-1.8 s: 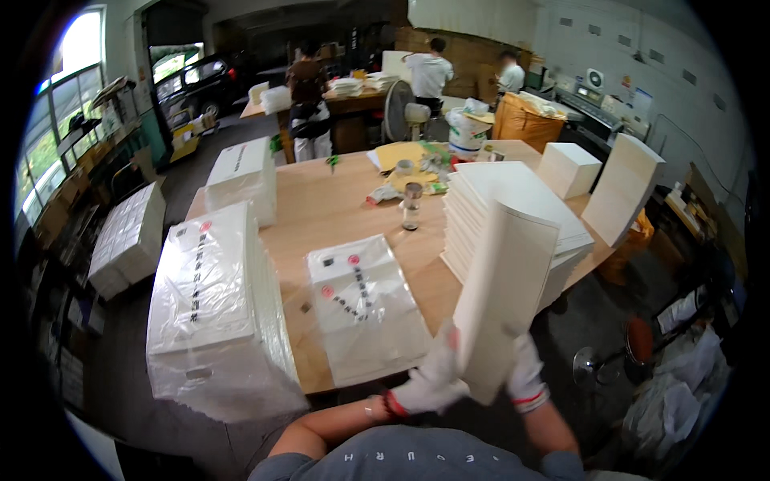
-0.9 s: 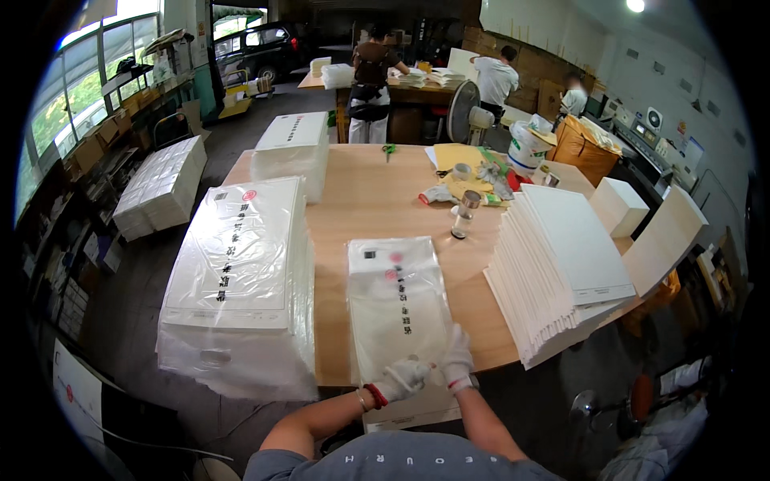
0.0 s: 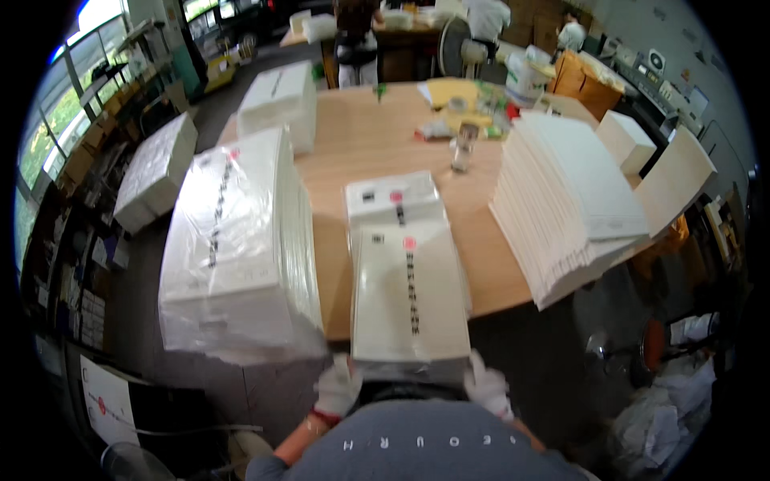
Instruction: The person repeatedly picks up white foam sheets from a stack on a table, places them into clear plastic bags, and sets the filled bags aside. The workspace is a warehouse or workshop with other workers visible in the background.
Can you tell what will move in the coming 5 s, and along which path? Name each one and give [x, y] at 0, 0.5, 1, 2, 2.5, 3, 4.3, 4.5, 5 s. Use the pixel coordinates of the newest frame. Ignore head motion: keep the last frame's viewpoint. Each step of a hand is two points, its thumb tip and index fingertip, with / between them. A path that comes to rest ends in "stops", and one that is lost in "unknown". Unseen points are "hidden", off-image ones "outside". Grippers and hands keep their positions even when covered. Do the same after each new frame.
white foam sheet: [409, 295] [359, 272] [215, 210] stops
clear printed plastic bag: [409, 297] [359, 274] [215, 212] stops
white foam sheet: [590, 178] [590, 178] [590, 178] [590, 178] [590, 178] [594, 166] [416, 291] [419, 295] [410, 311]
clear printed plastic bag: [395, 201] [395, 201] [395, 201] [400, 242] [402, 241] [415, 245] [417, 251] [413, 245] [407, 290]
left hand: [360, 373]/[352, 370] [315, 372]/[319, 375] [209, 343]/[214, 335] [383, 236]/[389, 236] [422, 247]/[418, 229] [481, 286]/[485, 263] [458, 306]/[466, 287] [414, 296]/[419, 282] [367, 354]/[361, 352]
right hand: [466, 380]/[471, 360] [409, 330]/[402, 323] [318, 340]/[314, 322] [432, 285]/[443, 271] [454, 290]/[450, 281] [606, 220]/[609, 219] [457, 306]/[471, 295] [455, 275]/[469, 263] [457, 355]/[466, 327]

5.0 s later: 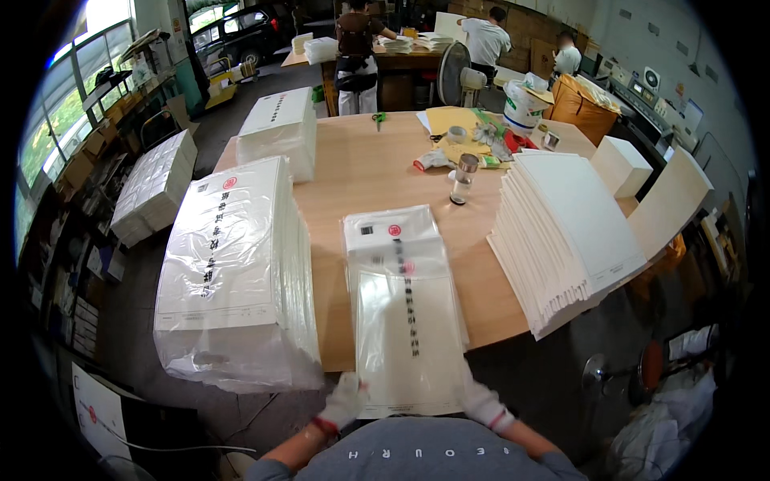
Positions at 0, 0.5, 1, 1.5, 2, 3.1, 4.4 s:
white foam sheet: [409, 343] [405, 334] [238, 220] [229, 231] stops
clear printed plastic bag: [407, 322] [406, 337] [237, 227] [229, 233] stops
white foam sheet: [580, 216] [580, 216] [580, 216] [580, 216] [580, 216] [599, 214] [450, 338]
clear printed plastic bag: [391, 226] [391, 226] [391, 226] [391, 226] [409, 281] [431, 283] [412, 286]
left hand: [365, 383]/[360, 381] [371, 402]/[373, 399] [162, 355]/[174, 352] [364, 380]/[364, 375] [415, 317]/[412, 315] [434, 295]/[431, 273] [457, 334]/[460, 316]
right hand: [455, 386]/[464, 359] [472, 403]/[466, 394] [323, 328]/[310, 322] [399, 384]/[393, 379] [425, 334]/[418, 332] [598, 285]/[610, 263] [460, 365]/[468, 354]

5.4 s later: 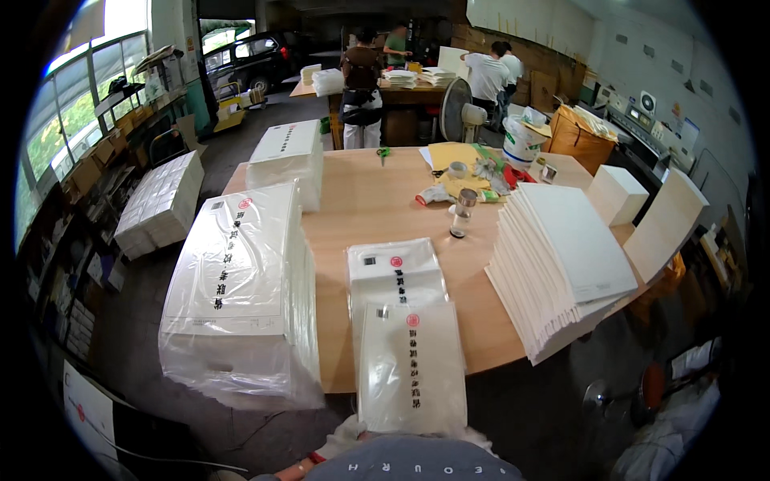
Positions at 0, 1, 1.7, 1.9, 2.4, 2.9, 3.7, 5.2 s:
white foam sheet: [411, 367] [226, 257] [233, 254] stops
clear printed plastic bag: [411, 369] [225, 260] [232, 256] stops
white foam sheet: [577, 238] [577, 238] [577, 238] [577, 238] [577, 238] [582, 237] [542, 335] [412, 368]
clear printed plastic bag: [396, 272] [396, 272] [402, 310] [403, 307] [408, 305] [420, 307] [412, 319] [411, 332]
left hand: [363, 423]/[359, 421] [157, 342]/[156, 332] [414, 353]/[406, 355] [412, 344]/[407, 347] [422, 296]/[423, 284] [428, 318]/[423, 296] [488, 409]/[495, 370] [369, 370]/[363, 367]
right hand: [452, 423]/[455, 405] [279, 371]/[271, 366] [439, 398]/[434, 397] [422, 349]/[413, 349] [405, 335]/[406, 318] [580, 289]/[588, 267] [516, 382]/[524, 363] [457, 374]/[460, 362]

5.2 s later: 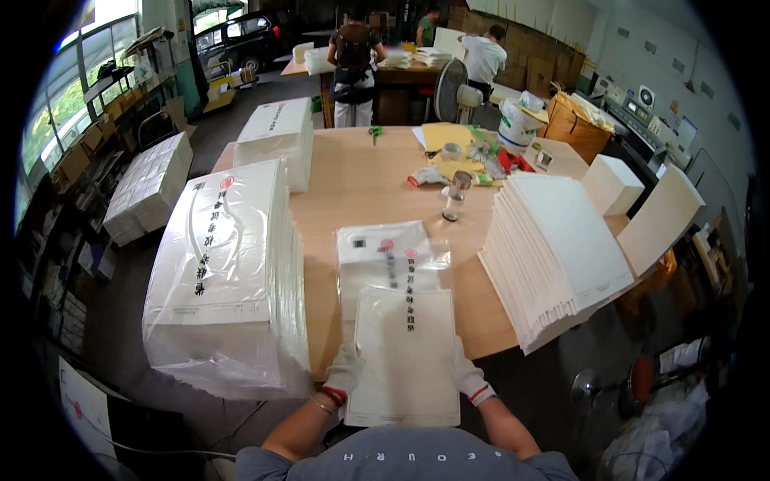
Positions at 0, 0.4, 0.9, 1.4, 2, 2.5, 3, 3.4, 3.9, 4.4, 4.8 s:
white foam sheet: [404, 355] [404, 344] [379, 308] [211, 236] stops
clear printed plastic bag: [404, 319] [404, 347] [379, 312] [210, 239] stops
white foam sheet: [571, 234] [571, 234] [571, 234] [571, 234] [571, 234] [571, 234] [571, 234] [591, 234] [531, 317] [435, 347] [408, 347]
clear printed plastic bag: [375, 240] [375, 240] [375, 240] [375, 240] [395, 294] [391, 290] [396, 295] [402, 301] [402, 301] [393, 295] [402, 299]
left hand: [360, 357]/[354, 353] [352, 415]/[350, 413] [343, 411]/[342, 408] [170, 358]/[174, 346] [405, 341]/[398, 342] [392, 283]/[395, 286] [407, 301]/[402, 282] [470, 343]/[474, 324] [475, 388]/[479, 344] [410, 314]/[405, 292] [415, 350]/[422, 334]
right hand: [450, 362]/[452, 350] [452, 422]/[455, 415] [416, 374]/[406, 365] [288, 367]/[281, 346] [423, 383]/[416, 382] [417, 329]/[420, 315] [497, 334]/[498, 324] [591, 289]/[592, 282] [557, 355]/[543, 345] [461, 391]/[466, 381] [444, 330]/[465, 315]

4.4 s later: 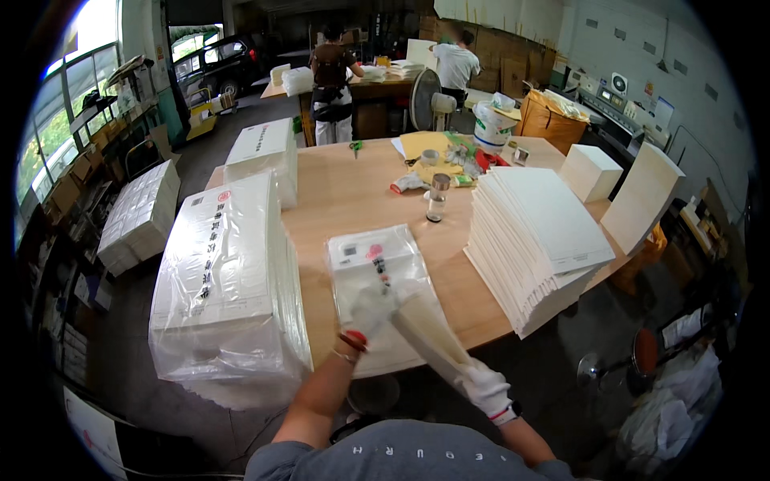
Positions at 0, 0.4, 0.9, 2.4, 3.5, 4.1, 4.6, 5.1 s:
white foam sheet: [431, 337] [406, 344] [395, 349] [212, 248] stops
clear printed plastic bag: [385, 292] [395, 298] [391, 314] [212, 250] stops
white foam sheet: [553, 219] [553, 219] [553, 219] [553, 219] [553, 219] [555, 214] [528, 290] [510, 301]
left hand: [403, 308]/[396, 288] [413, 345]/[418, 329] [351, 343]/[345, 340] [195, 375]/[197, 365] [386, 286]/[388, 284] [402, 291]/[397, 271] [488, 316]/[496, 316] [459, 379]/[463, 337]
right hand: [462, 377]/[464, 366] [439, 324]/[457, 308] [436, 340]/[438, 320] [304, 362]/[294, 356] [408, 330]/[409, 315] [550, 267]/[558, 245] [523, 337]/[523, 326] [483, 349]/[495, 331]

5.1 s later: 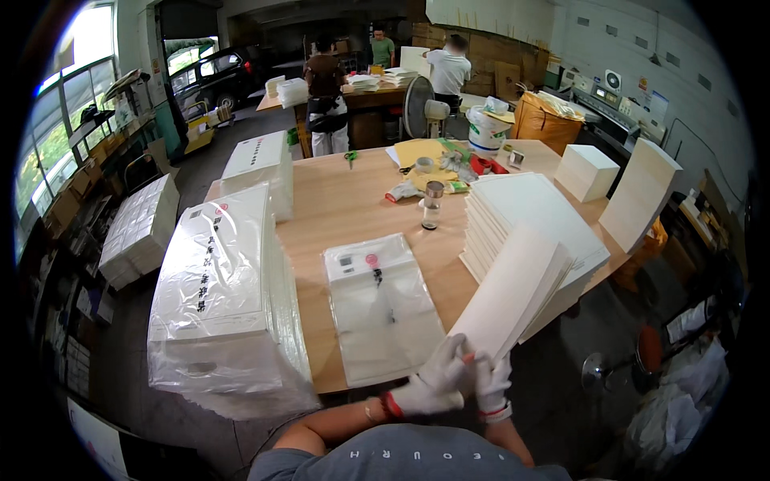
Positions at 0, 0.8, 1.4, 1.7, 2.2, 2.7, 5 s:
white foam sheet: [505, 307] [404, 346] [397, 365] [400, 362] [394, 366] [394, 364] [390, 342]
clear printed plastic bag: [383, 307] [391, 303] [389, 319] [389, 320] [388, 328] [384, 319] [391, 344]
left hand: [456, 385]/[458, 344] [419, 340]/[421, 326] [349, 355]/[345, 354] [346, 350]/[349, 355] [348, 371]/[344, 367] [350, 368]/[344, 369] [381, 406]/[381, 403]
right hand: [479, 356]/[491, 338] [438, 327]/[457, 311] [436, 354]/[442, 336] [434, 358]/[436, 342] [442, 369]/[448, 361] [437, 364]/[443, 352] [427, 397]/[422, 387]

